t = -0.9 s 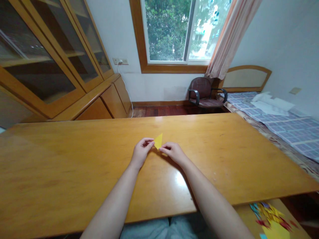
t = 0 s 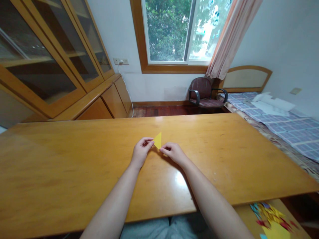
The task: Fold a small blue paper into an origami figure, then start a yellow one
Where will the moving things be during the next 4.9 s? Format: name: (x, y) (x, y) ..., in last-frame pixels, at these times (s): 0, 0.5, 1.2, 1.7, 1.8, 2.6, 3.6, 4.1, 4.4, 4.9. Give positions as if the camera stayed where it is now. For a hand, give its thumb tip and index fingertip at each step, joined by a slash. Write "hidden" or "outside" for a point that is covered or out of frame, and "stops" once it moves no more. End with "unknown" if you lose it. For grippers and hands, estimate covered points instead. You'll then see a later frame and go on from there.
left hand: (154, 142)/(153, 140) (150, 140)/(149, 137) (154, 142)/(153, 139) (157, 145)/(157, 142) stops
right hand: (160, 150)/(160, 152) (161, 150)/(160, 153) (160, 150)/(160, 153) (163, 145)/(163, 147) stops

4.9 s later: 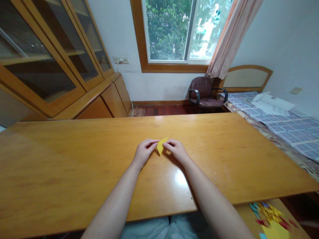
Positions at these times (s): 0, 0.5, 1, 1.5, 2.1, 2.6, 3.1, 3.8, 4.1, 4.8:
yellow folded paper triangle: (160, 146) (160, 146) (161, 142) (160, 141) (162, 143) (159, 140) (158, 139) (158, 141) (161, 139) (160, 137)
left hand: (157, 144)/(159, 142) (157, 144)/(158, 140) (159, 147)/(158, 136) (159, 146)/(156, 136) (160, 147)/(159, 138) (157, 145)/(154, 136) (157, 144)/(153, 135) (158, 145)/(154, 135) (155, 143)/(151, 134) (152, 141)/(149, 134)
right hand: (164, 144)/(164, 148) (164, 143)/(166, 148) (166, 142)/(166, 146) (164, 144)/(164, 146) (162, 148)/(164, 150) (165, 144)/(166, 146) (167, 140)/(167, 142) (165, 143)/(165, 146) (167, 141)/(167, 145) (169, 140)/(168, 143)

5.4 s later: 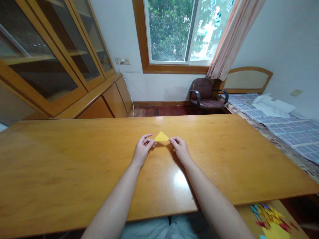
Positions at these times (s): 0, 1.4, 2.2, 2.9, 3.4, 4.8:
yellow folded paper triangle: (161, 137) (160, 140) (162, 138) (162, 138) (162, 138) (166, 145)
left hand: (154, 141)/(151, 136) (158, 144)/(155, 137) (156, 143)/(152, 135) (156, 143)/(152, 135) (157, 143)/(154, 136) (160, 148)/(160, 141)
right hand: (170, 139)/(170, 143) (165, 144)/(166, 147) (167, 142)/(168, 145) (168, 142)/(168, 145) (167, 142)/(167, 145) (163, 149)/(167, 151)

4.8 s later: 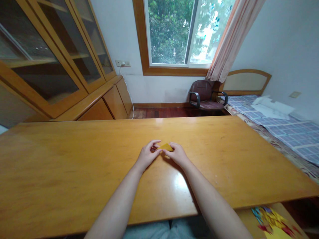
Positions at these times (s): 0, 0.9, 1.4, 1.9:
yellow folded paper triangle: (166, 147) (159, 139) (161, 141) (161, 143)
left hand: (161, 150)/(160, 143) (155, 144)/(152, 137) (158, 146)/(155, 139) (159, 147)/(156, 139)
right hand: (163, 151)/(168, 153) (172, 141)/(173, 143) (167, 145)/(168, 147) (167, 145)/(167, 148)

